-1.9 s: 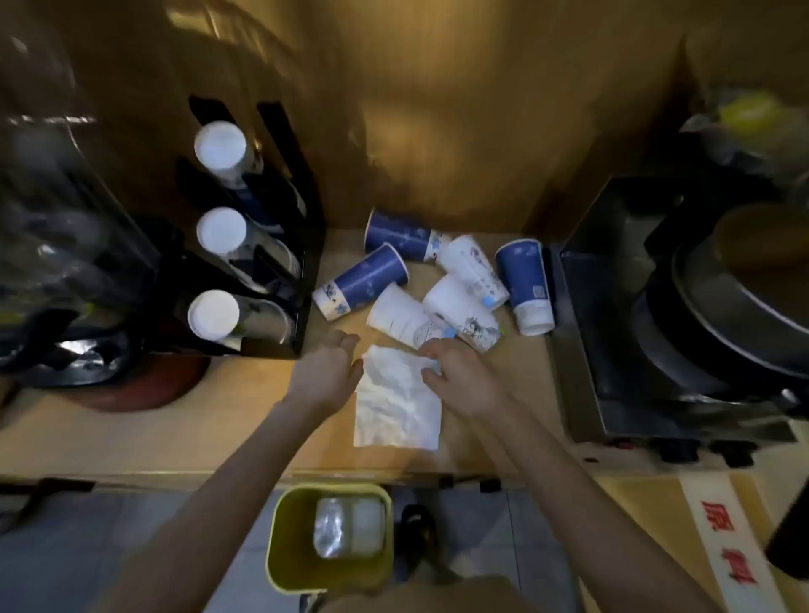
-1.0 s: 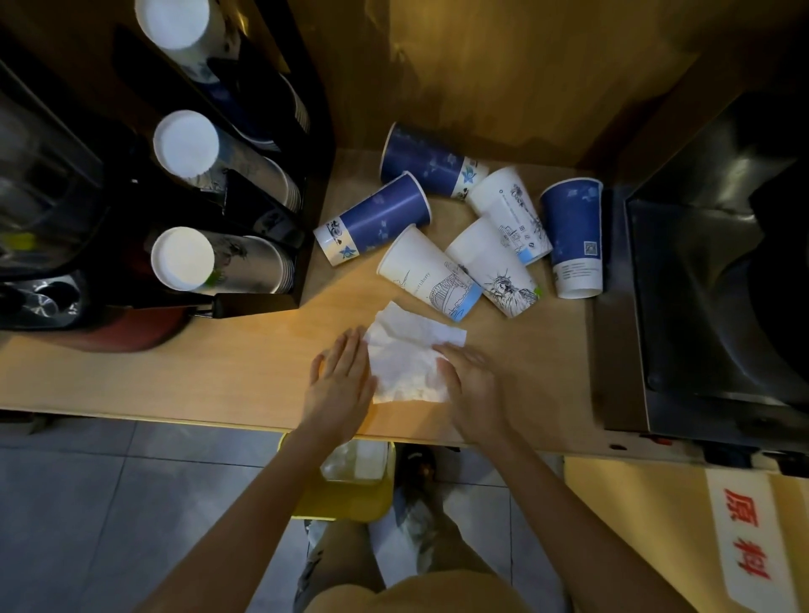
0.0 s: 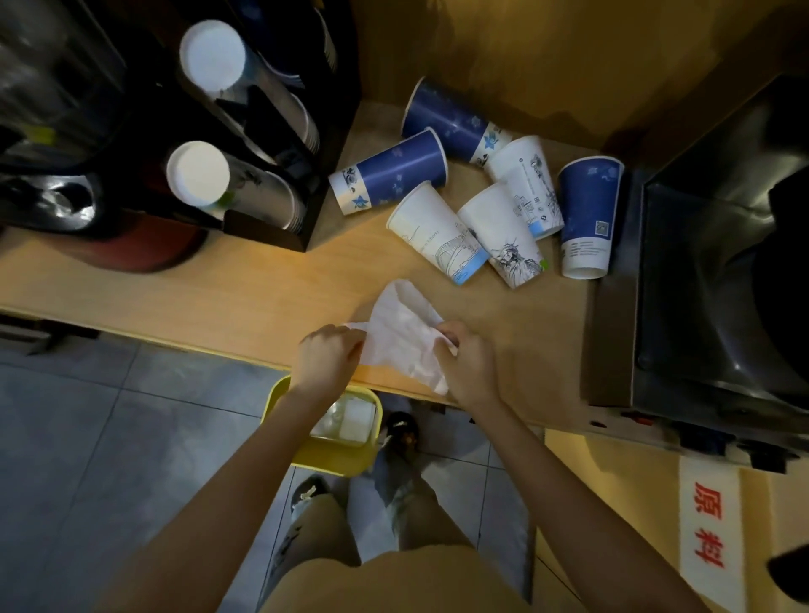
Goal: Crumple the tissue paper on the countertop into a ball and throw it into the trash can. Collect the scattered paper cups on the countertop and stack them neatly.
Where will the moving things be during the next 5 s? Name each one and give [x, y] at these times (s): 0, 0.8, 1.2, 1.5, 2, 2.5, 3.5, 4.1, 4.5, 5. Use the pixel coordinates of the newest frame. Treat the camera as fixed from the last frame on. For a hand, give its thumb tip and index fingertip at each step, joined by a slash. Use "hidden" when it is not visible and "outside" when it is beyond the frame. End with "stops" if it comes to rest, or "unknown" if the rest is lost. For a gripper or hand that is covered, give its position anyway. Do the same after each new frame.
white tissue paper: [402, 334] [310, 444] [344, 417] [344, 411] [326, 418] [337, 421] stops
white printed paper cup: [502, 235] [502, 235] [502, 235] [502, 235] [502, 235] [502, 235] [502, 235] [489, 228] [497, 228] [523, 131]
left hand: [349, 350]/[349, 355] [215, 492]/[226, 482] [281, 443]/[287, 443] [304, 430]/[304, 434] [302, 433]/[300, 432] [250, 388]/[256, 385] [434, 225]/[378, 219] [446, 221]/[422, 231] [464, 257]/[422, 204] [468, 259]/[433, 203]
right hand: [441, 340]/[436, 331] [331, 463]/[318, 455] [341, 436]/[338, 428] [335, 428]/[339, 418] [326, 416]/[324, 413] [294, 394]/[299, 402] [494, 262]/[534, 209] [492, 262]/[524, 221] [488, 264]/[520, 223] [503, 177]/[537, 125]

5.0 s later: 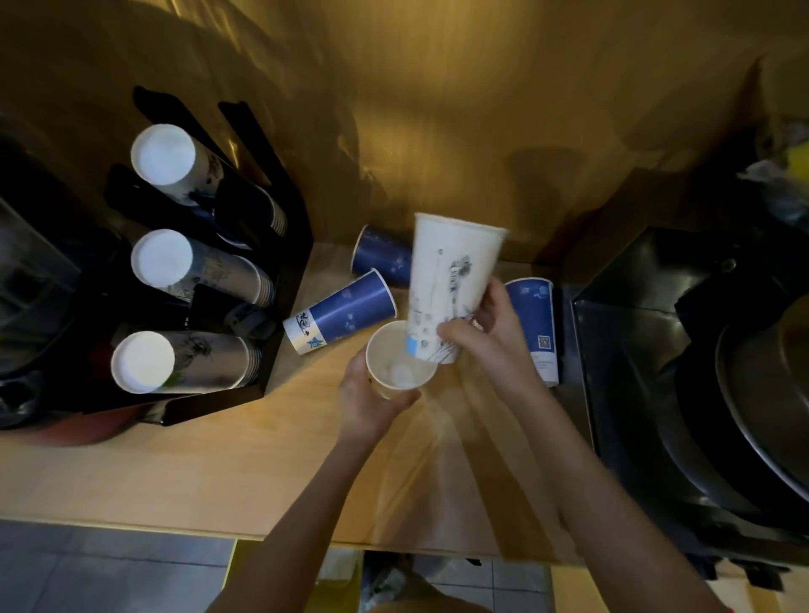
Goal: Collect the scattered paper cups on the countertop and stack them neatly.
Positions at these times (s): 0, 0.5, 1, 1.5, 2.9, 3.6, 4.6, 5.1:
white printed paper cup: [399, 363] [385, 383] [399, 373] [399, 374] [425, 371] [536, 407] [520, 402] [520, 402]
white printed paper cup: [449, 286] [406, 347] [402, 353] [401, 354] hidden hidden hidden hidden
white printed paper cup: [471, 307] [471, 307] [463, 293] [463, 309] [426, 350] [529, 387] hidden hidden
blue paper cup: [341, 311] [341, 311] [341, 311] [341, 311] [341, 311] [341, 311] [356, 300] [349, 312]
left hand: [421, 393]/[382, 342] [421, 387]/[381, 343] [418, 393]/[374, 343] [417, 393]/[373, 343] [438, 404]/[417, 342] [548, 442]/[531, 355] [366, 312]/[345, 257] [363, 328]/[341, 280]
right hand: [435, 331]/[460, 278] [386, 384]/[438, 307] [443, 312]/[446, 315] [454, 337]/[493, 305] [411, 378]/[457, 319] [541, 393]/[566, 366] [406, 260]/[411, 233] [401, 285]/[415, 242]

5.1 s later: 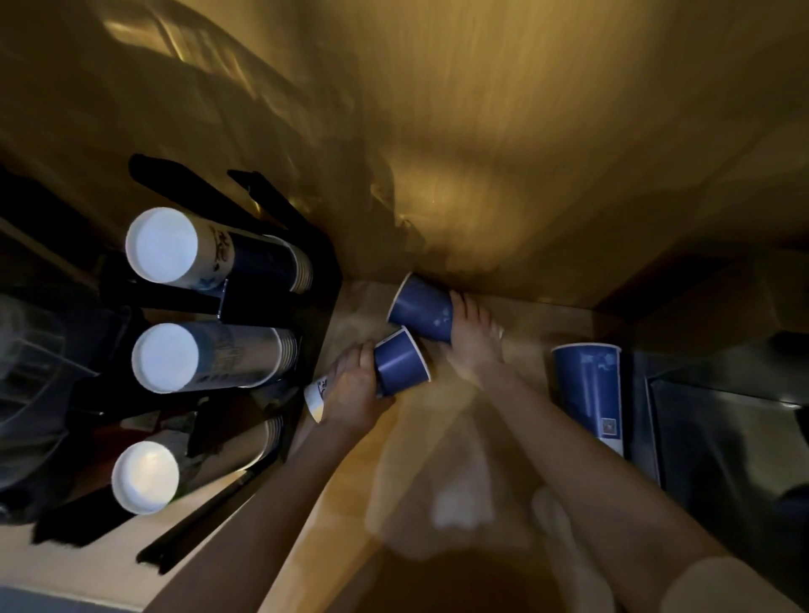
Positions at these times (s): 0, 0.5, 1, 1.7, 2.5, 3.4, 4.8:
blue paper cup: [379, 370] [435, 383] [445, 411] [436, 424] [440, 413] [443, 413] [432, 405]
blue paper cup: [432, 312] [489, 304] [524, 327] [450, 401] [444, 391] [444, 395] hidden
blue paper cup: [592, 394] [592, 394] [592, 394] [592, 394] [583, 392] [517, 324] [437, 384]
left hand: [395, 394]/[372, 336] [449, 429]/[411, 361] [464, 457]/[426, 380] [455, 449]/[420, 386] [458, 454]/[421, 382] [459, 456]/[425, 378] [423, 448]/[412, 342]
right hand: [439, 339]/[456, 290] [475, 338]/[505, 294] [482, 399]/[550, 317] [434, 449]/[488, 345] [567, 378]/[620, 356] [497, 348]/[616, 232] [478, 359]/[456, 402]

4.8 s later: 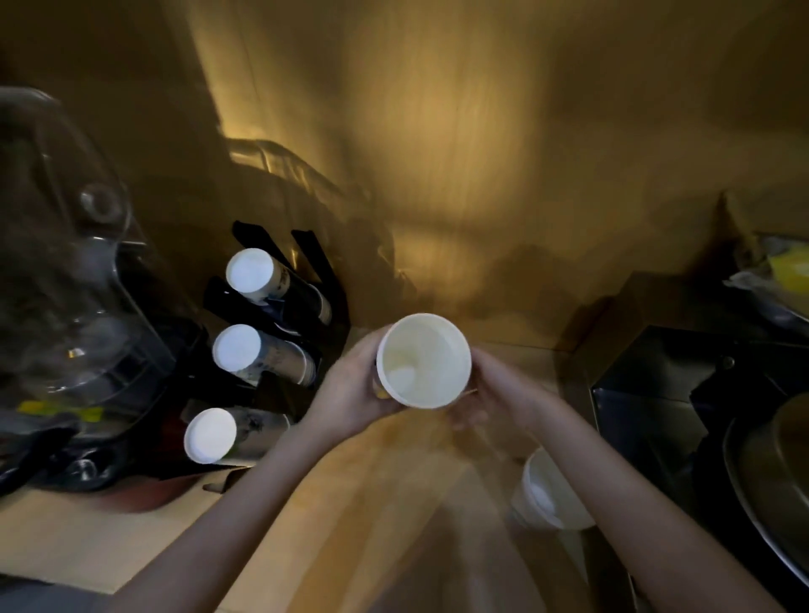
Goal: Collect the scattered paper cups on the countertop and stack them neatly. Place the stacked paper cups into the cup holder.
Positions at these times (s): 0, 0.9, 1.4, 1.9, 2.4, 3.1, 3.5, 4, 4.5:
blue paper cup: [420, 369] [235, 197] [227, 218] [233, 222] [260, 260] [260, 264] [261, 273] stops
left hand: [414, 403]/[407, 325] [180, 203]/[147, 139] [210, 203]/[164, 128] [209, 186]/[165, 134] [263, 264]/[233, 222] [267, 273]/[232, 233] [376, 331]/[370, 271] [541, 460]/[530, 410] [518, 480]/[515, 493]
right hand: [450, 343]/[437, 377] [213, 281]/[268, 200] [219, 284]/[249, 215] [229, 277]/[254, 213] [257, 281]/[276, 239] [272, 280]/[279, 241] [403, 333]/[416, 281] [578, 476]/[605, 435] [578, 505]/[578, 494]

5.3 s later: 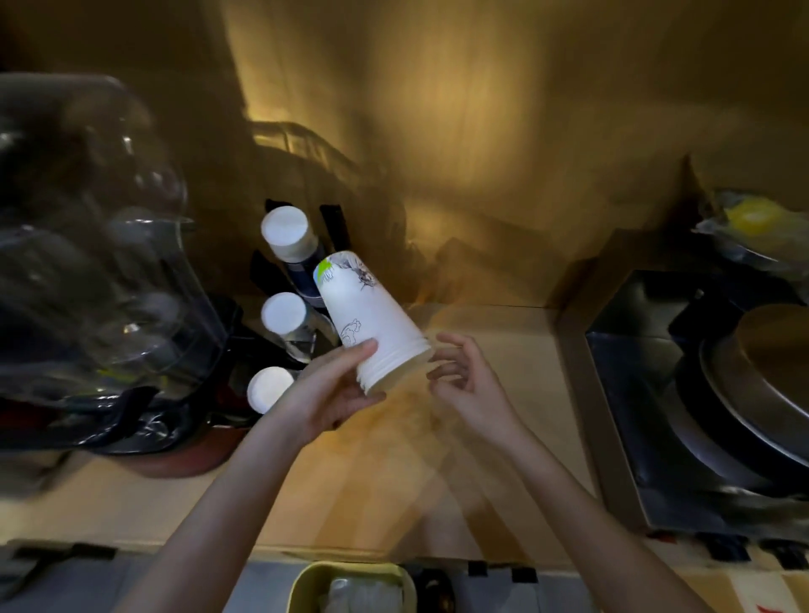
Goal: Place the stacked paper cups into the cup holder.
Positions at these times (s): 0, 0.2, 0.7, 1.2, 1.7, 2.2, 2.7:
white printed paper cup: [370, 321] [319, 326] [269, 347] [253, 386] [254, 381] [266, 385] [270, 401]
left hand: [374, 345]/[386, 346] [332, 380]/[315, 341] [239, 419]/[201, 320] [244, 419]/[221, 339] [260, 392]/[239, 342] [278, 397]/[259, 349] [289, 348]/[266, 324]
right hand: [429, 383]/[432, 342] [373, 369]/[381, 331] [220, 410]/[262, 338] [230, 427]/[273, 352] [256, 401]/[272, 357] [274, 402]/[284, 364] [302, 353]/[302, 343]

